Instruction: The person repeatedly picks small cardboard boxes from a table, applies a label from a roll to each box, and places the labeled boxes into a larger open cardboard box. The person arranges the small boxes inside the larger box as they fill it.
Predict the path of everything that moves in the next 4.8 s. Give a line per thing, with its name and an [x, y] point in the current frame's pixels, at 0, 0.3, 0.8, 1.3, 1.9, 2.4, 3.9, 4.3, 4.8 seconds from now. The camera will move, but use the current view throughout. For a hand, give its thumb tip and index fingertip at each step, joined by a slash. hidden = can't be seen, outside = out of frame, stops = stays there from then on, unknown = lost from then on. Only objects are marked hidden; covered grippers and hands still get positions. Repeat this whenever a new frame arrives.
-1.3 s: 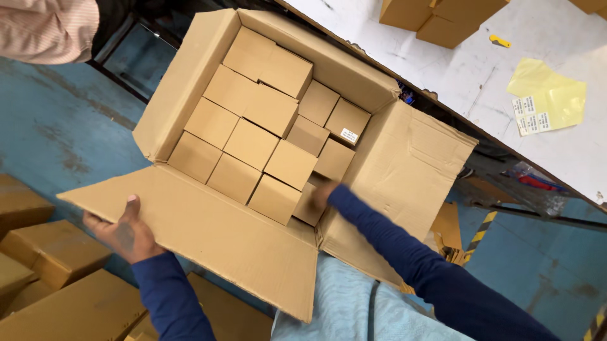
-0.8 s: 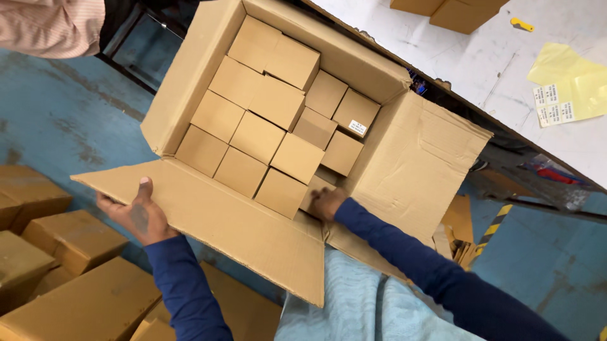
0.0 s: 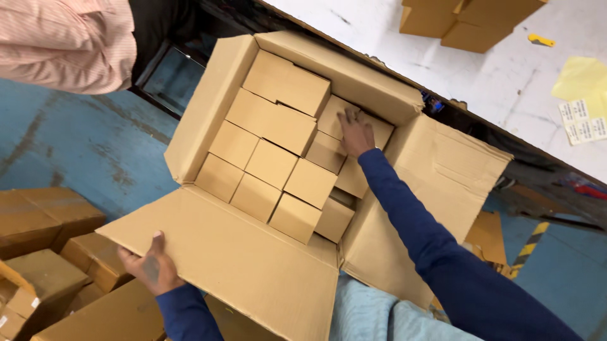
large open cardboard box: [298, 156] [295, 162] [295, 164] [299, 171] [288, 168] [293, 158] [271, 167] [272, 167] [267, 175]
left hand: [159, 231]/[132, 229] [160, 235]/[131, 233] [164, 224]/[132, 226] [172, 227]/[139, 229] stops
right hand: [348, 142]/[337, 127] [344, 135]/[336, 125] [302, 100]/[306, 92] [274, 91]/[267, 55] [276, 104]/[266, 94] [261, 109]/[251, 98] [253, 163]/[224, 148] [301, 180]/[276, 164] [240, 211]/[211, 196]

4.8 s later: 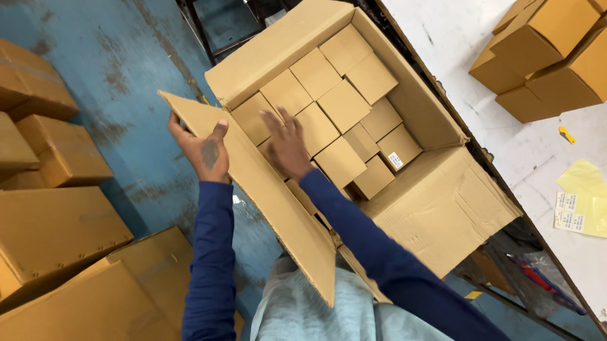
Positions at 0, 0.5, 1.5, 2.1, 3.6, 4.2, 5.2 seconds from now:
large open cardboard box: [339, 131] [344, 130] [342, 129] [346, 128] [360, 137] [340, 134] [339, 138]
left hand: [224, 122]/[180, 105] [224, 120]/[182, 103] [228, 116]/[186, 99] [231, 114]/[188, 97] [247, 182]/[222, 176] [275, 167]/[271, 168] [282, 167]/[276, 168]
right hand: [277, 148]/[267, 118] [312, 181]/[302, 159] [322, 215]/[309, 193] [327, 207]/[315, 185] [325, 246]/[329, 234] [321, 230]/[323, 231] [387, 143]/[384, 133]

